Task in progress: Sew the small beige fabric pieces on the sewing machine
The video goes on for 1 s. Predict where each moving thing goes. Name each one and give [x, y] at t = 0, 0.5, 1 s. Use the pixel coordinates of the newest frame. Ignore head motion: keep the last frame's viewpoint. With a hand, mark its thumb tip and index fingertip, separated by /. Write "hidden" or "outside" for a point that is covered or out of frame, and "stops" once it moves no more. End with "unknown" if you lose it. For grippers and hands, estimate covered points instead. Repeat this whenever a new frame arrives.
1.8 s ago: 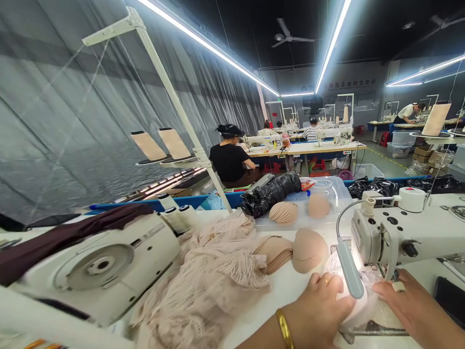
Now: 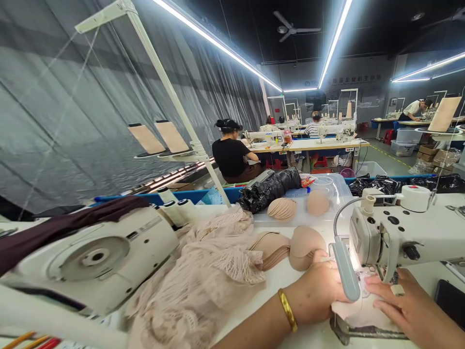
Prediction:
left hand: [344, 308]/[347, 306] [340, 296]/[338, 299] [338, 293]/[337, 297]
right hand: [374, 300]/[365, 290] [374, 297]/[368, 285] [384, 290]/[373, 277]

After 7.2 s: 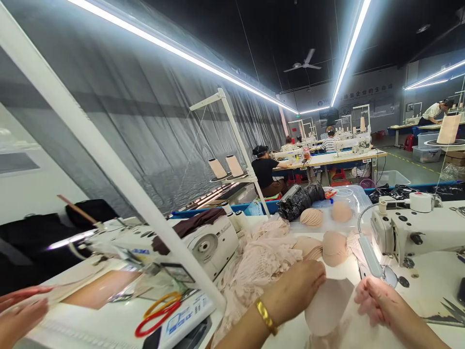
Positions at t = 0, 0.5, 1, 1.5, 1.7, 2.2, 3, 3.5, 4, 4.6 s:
thin beige oval cup lining: [328, 306] [329, 301] [323, 295] [325, 302] [323, 307] outside [348, 283] [346, 303] [354, 300] [377, 299]
small beige lace piece: [360, 328] [326, 344] [326, 341] [327, 337] [328, 346] [326, 329] [323, 301] [324, 325] [327, 306] [328, 283]
left hand: [321, 273]/[319, 284] [324, 284]/[321, 293] [315, 273]/[316, 281] unknown
right hand: [366, 277]/[359, 299] [353, 288]/[360, 298] unknown

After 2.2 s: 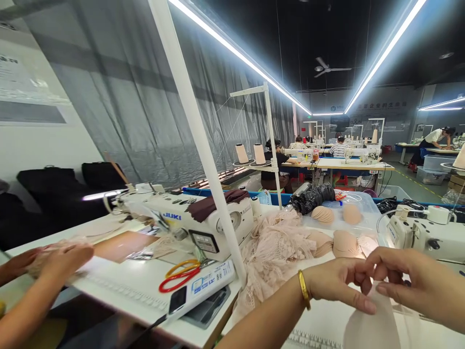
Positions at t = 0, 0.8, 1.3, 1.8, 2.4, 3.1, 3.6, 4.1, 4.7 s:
thin beige oval cup lining: [371, 325] [365, 271] [356, 291] [361, 291] [382, 294] [388, 294] [391, 296] stops
small beige lace piece: [340, 307] [341, 283] [336, 306] [336, 293] [337, 274] [335, 276] [335, 277] [334, 276] [338, 266]
left hand: [381, 339]/[374, 296] [351, 271]/[341, 266] [333, 289]/[337, 289] [343, 262]/[342, 266] [376, 295]/[371, 298] [380, 299]/[374, 300] [383, 302]/[379, 302] [383, 299]/[384, 299] [386, 288]/[381, 286]
right hand: [377, 287]/[367, 286] [379, 248]/[372, 247] [386, 333]/[373, 323] [392, 319]/[379, 315] [407, 300]/[383, 293] [403, 308]/[391, 311] [403, 309]/[402, 323] [407, 308]/[388, 302] [404, 291]/[387, 283]

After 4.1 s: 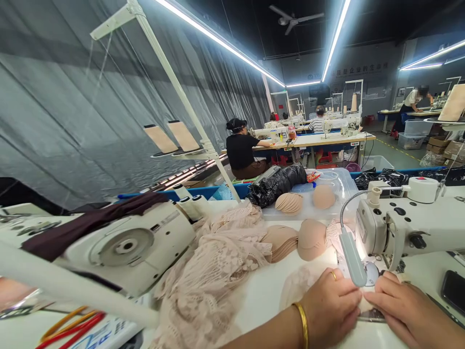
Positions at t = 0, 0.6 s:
small beige lace piece: [299, 285] [305, 270]
left hand: [358, 310]/[358, 308] [362, 290]/[356, 288]
right hand: [387, 309]/[364, 305] [384, 288]/[364, 279]

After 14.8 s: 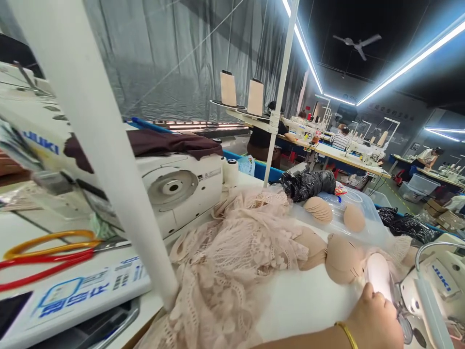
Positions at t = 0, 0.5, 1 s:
small beige lace piece: hidden [439, 341] outside
left hand: [393, 325]/[381, 320] [395, 341]/[392, 345] outside

